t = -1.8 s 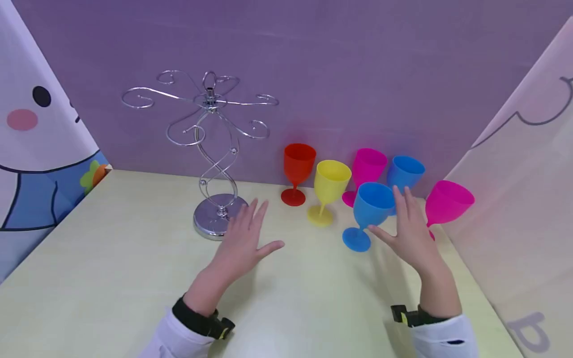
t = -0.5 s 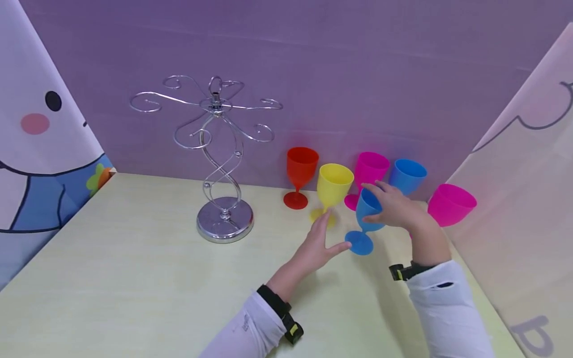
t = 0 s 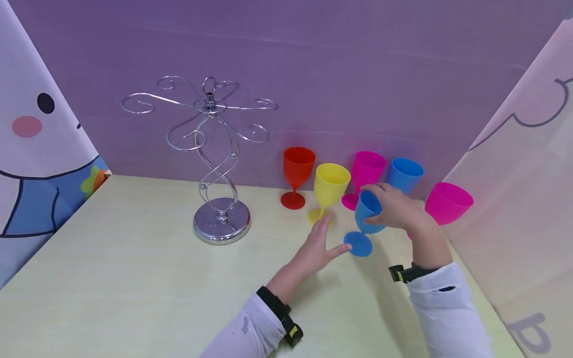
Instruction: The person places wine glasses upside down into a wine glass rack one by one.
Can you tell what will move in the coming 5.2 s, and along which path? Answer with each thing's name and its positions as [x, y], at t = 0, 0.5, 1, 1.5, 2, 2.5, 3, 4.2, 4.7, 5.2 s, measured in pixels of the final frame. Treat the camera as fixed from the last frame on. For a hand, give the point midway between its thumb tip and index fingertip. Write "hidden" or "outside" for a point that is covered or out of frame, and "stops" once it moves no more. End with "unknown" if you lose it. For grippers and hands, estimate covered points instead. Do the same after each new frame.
blue plastic wine glass: [368, 217] [363, 216] [356, 207] [347, 209] [340, 210] [332, 208] [330, 210] [329, 206] [317, 205] [264, 195]
left hand: [336, 225] [336, 224] [336, 218] [334, 215] [327, 206] [321, 202] [318, 201] [322, 201] [314, 202] [263, 194]
right hand: [358, 204] [360, 205] [362, 201] [362, 207] [358, 213] [352, 220] [346, 227] [368, 215] [404, 193] [423, 184]

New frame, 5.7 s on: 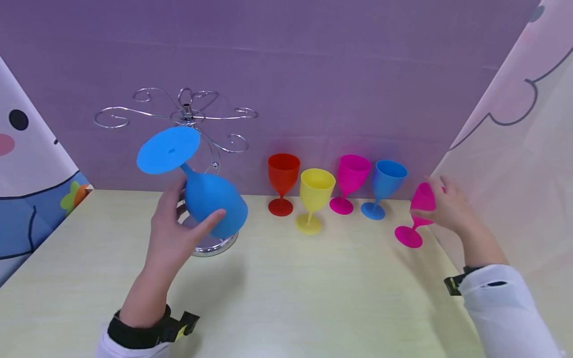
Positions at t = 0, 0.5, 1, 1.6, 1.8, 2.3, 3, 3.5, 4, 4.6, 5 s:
blue plastic wine glass: [205, 195] [199, 189] [198, 185] [192, 180] [183, 181] [176, 186] [182, 189] stops
left hand: [207, 192] [200, 184] [199, 178] [190, 174] [183, 176] [176, 181] [182, 186] [186, 188] unknown

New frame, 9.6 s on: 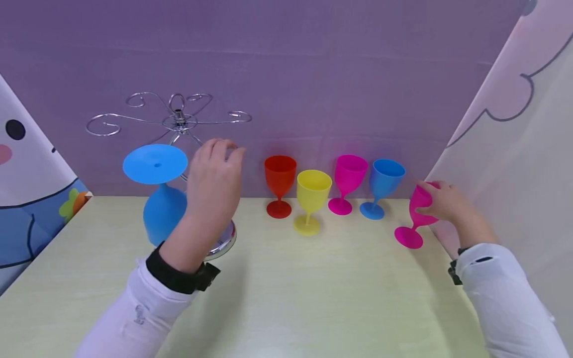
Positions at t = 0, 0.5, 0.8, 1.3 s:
blue plastic wine glass: [165, 203] [163, 199] [154, 198] [129, 187]
chrome wire wine glass rack: [187, 167] [186, 145] [184, 145] [195, 178]
left hand: [243, 159] [236, 164] [227, 167] [202, 172]

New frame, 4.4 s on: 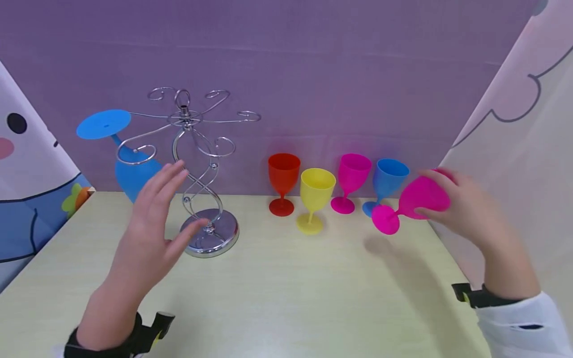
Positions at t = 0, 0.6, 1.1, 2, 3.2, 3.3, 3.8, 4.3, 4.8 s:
pink plastic wine glass: [417, 202] [368, 207] [336, 212] [333, 209] [301, 226] [297, 230] [289, 238] stops
left hand: [200, 196] [250, 218] [259, 222] [260, 215] [277, 222] [277, 223] [282, 228] [287, 235] [289, 236]
right hand: [407, 194] [378, 202] [362, 206] [364, 201] [314, 222] [309, 225] [299, 233] stops

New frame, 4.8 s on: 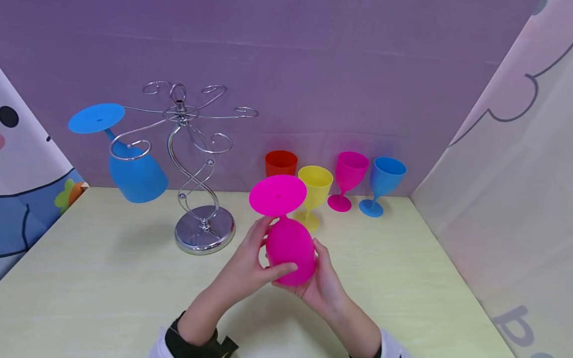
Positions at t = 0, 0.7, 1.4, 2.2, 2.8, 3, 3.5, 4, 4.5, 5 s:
pink plastic wine glass: [287, 238] [287, 236] [288, 236] [288, 238] [287, 237] [287, 237] [283, 234] [267, 224] [244, 214] [216, 204]
left hand: [286, 234] [287, 235] [287, 236] [287, 237] [287, 238] [287, 238] [283, 236] [267, 228] [245, 215] [218, 203]

